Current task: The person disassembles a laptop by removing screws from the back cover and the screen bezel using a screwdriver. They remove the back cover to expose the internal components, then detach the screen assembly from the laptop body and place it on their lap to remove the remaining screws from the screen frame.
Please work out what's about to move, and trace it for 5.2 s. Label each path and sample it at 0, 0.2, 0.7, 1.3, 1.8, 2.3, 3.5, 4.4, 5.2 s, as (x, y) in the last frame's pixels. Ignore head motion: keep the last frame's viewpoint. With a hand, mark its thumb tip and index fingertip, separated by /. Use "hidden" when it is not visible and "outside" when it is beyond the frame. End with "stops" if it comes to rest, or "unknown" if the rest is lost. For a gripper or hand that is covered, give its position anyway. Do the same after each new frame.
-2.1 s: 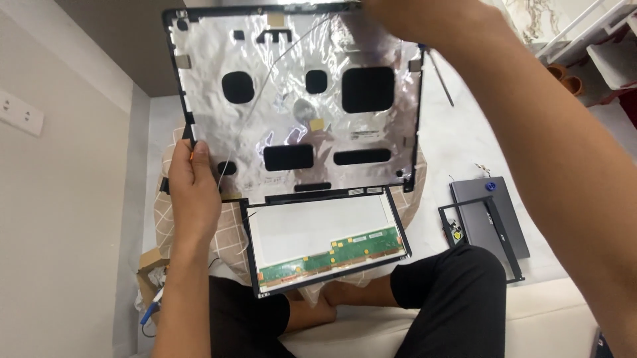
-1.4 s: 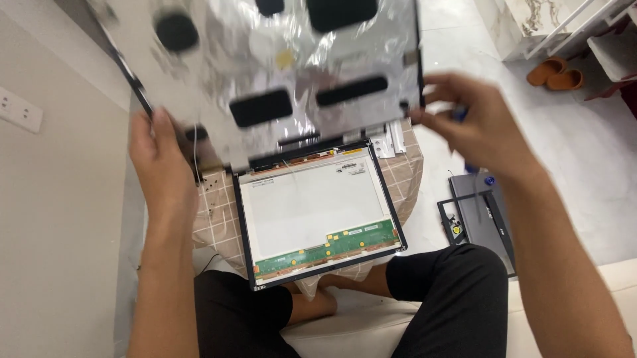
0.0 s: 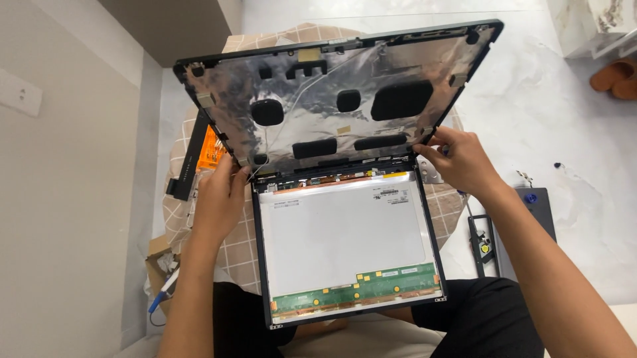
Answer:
foil-lined laptop lid cover: (333, 104) (334, 107) (342, 125) (348, 132) (344, 123) (334, 85) (323, 92) (329, 99) (329, 99)
blue-handled screwdriver: (446, 151) (444, 153) hidden hidden hidden hidden (437, 173) (466, 330) (476, 315)
left hand: (243, 171)/(245, 158) (241, 173)/(245, 161) (242, 179)/(248, 173) (243, 179)/(251, 172) (245, 179)/(248, 175) (239, 153)/(244, 146) (250, 137)/(247, 132) (283, 287)/(266, 264) (278, 282)/(262, 260)
right hand: (417, 148)/(418, 148) (417, 149)/(419, 149) (424, 150)/(427, 153) (421, 151)/(427, 156) (420, 152)/(421, 152) (417, 132)/(421, 124) (405, 123)/(405, 117) (431, 262)/(431, 235) (433, 241)/(431, 247)

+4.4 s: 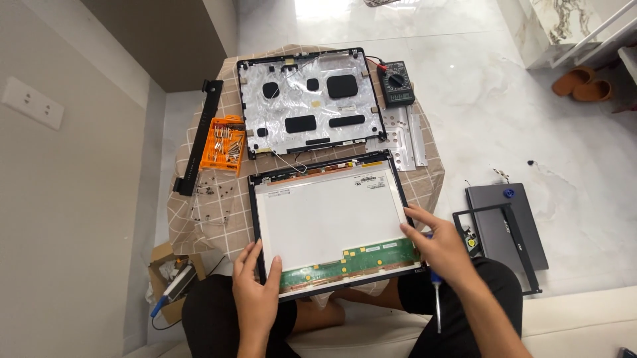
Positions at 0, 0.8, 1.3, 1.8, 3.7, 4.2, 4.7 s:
LCD screen panel: (334, 225) (338, 225) (337, 224) (333, 217) (290, 238) (307, 258) (309, 259)
black laptop palmrest case: (257, 237) (256, 230) (253, 224) (241, 211) (338, 226) (343, 237) (351, 236)
blue-handled screwdriver: (436, 283) (443, 270) (447, 272) (442, 267) (476, 312) (540, 348) (520, 336)
left hand: (276, 258)/(261, 241) (272, 251)/(257, 237) (264, 238)/(255, 222) (264, 241)/(251, 221) (224, 229)/(233, 227) (244, 259)/(243, 250) (179, 330)/(240, 271)
right hand: (402, 227)/(403, 208) (403, 210)/(403, 218) (404, 217)/(403, 207) (411, 217)/(410, 211) (438, 234)/(464, 194) (562, 263)/(494, 272) (532, 264)/(472, 260)

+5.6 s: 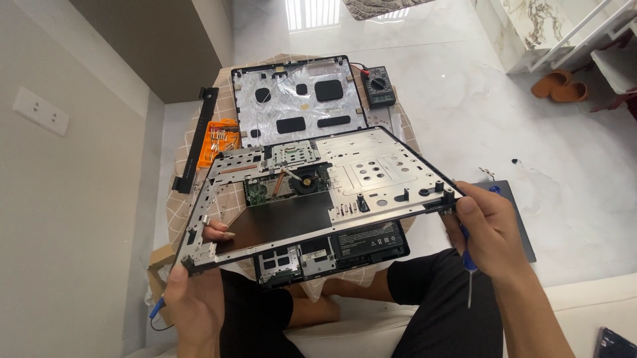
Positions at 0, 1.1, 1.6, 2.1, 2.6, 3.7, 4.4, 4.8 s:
LCD screen panel: (284, 219) (318, 224) (316, 231) (322, 235) (324, 223) (328, 203) (353, 207) (347, 208)
black laptop palmrest case: (318, 197) (304, 196) (298, 191) (288, 194) (292, 187) (319, 158) (299, 132) (308, 128)
blue-handled screwdriver: (470, 264) (467, 239) (465, 211) (474, 223) (469, 216) (427, 215) (443, 222) (437, 207)
left hand: (182, 261)/(217, 237) (163, 212)/(198, 198) (159, 203)/(206, 201) (161, 200)/(208, 205) (171, 192)/(220, 199) (205, 150)/(181, 126) (216, 97)/(225, 99) (246, 68)/(250, 74)
right hand: (465, 197)/(433, 208) (429, 190)/(426, 193) (418, 204)/(420, 181) (420, 215)/(407, 172) (421, 196)/(434, 182) (433, 166)/(436, 160) (453, 172)/(454, 167) (447, 166)/(447, 159)

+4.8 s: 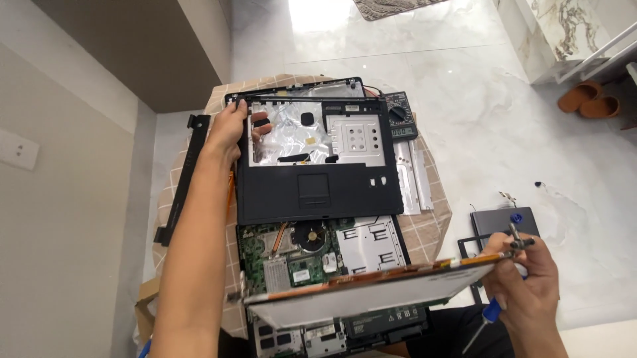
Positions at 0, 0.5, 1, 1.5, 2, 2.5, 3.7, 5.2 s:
LCD screen panel: (368, 296) (432, 306) (368, 306) (345, 292) outside outside outside (333, 353)
black laptop palmrest case: (317, 162) (299, 138) stops
blue-handled screwdriver: (490, 315) (485, 312) (489, 317) (482, 308) outside outside outside outside
left hand: (244, 102)/(249, 106) (211, 92)/(219, 94) (228, 98)/(205, 85) (224, 260)/(250, 243) (206, 324)/(202, 293) (237, 338)/(241, 309) (261, 316)/(275, 304) (200, 325)/(213, 296)
right hand: (503, 259)/(503, 248) (503, 263)/(501, 250) (501, 260)/(498, 244) (475, 231)/(472, 209) (464, 283)/(446, 242) outside outside outside

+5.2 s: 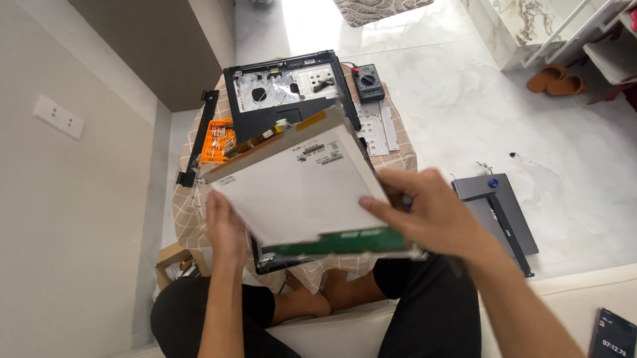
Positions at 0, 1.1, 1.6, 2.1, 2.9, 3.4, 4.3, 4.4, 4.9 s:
LCD screen panel: (304, 194) (328, 190) (298, 194) (314, 169) (315, 180) (312, 188) stops
blue-handled screwdriver: (448, 254) (347, 87) (168, 128) (536, 216) (407, 269) (412, 290) (383, 299) (377, 298) (375, 288)
left hand: (214, 198)/(223, 188) (256, 181)/(235, 167) (252, 182)/(247, 172) (256, 185)/(238, 175) (355, 243)/(356, 243) (338, 262)/(342, 246) (318, 268)/(327, 269) (328, 262)/(334, 266) (329, 255)/(334, 260)
right hand: (368, 204)/(370, 207) outside/(455, 12) outside (620, 152)/(605, 170) (402, 212)/(398, 214) (418, 240)/(417, 239) (394, 304)/(387, 295) (388, 302)/(384, 297) (382, 291)/(382, 289)

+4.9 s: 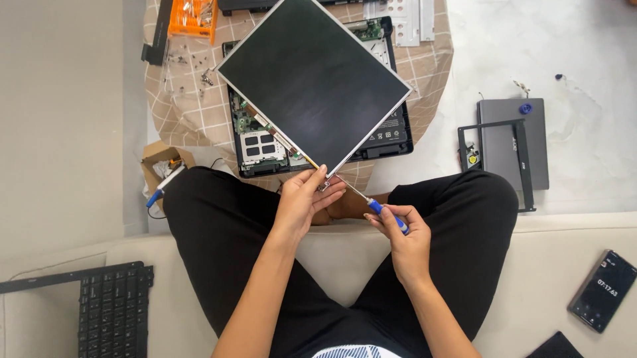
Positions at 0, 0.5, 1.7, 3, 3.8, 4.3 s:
blue-handled screwdriver: (375, 206) (373, 205) (367, 210) (364, 209) stops
left hand: (327, 165)/(332, 171) (326, 165)/(332, 171) (345, 179)/(338, 179) (339, 177)/(338, 178) (341, 181)/(342, 182) (343, 184)/(341, 180)
right hand: (383, 210)/(382, 208) (380, 210)/(381, 208) (358, 214)/(368, 204) (369, 209)/(360, 212) (359, 216)/(355, 215) (363, 212)/(353, 223)

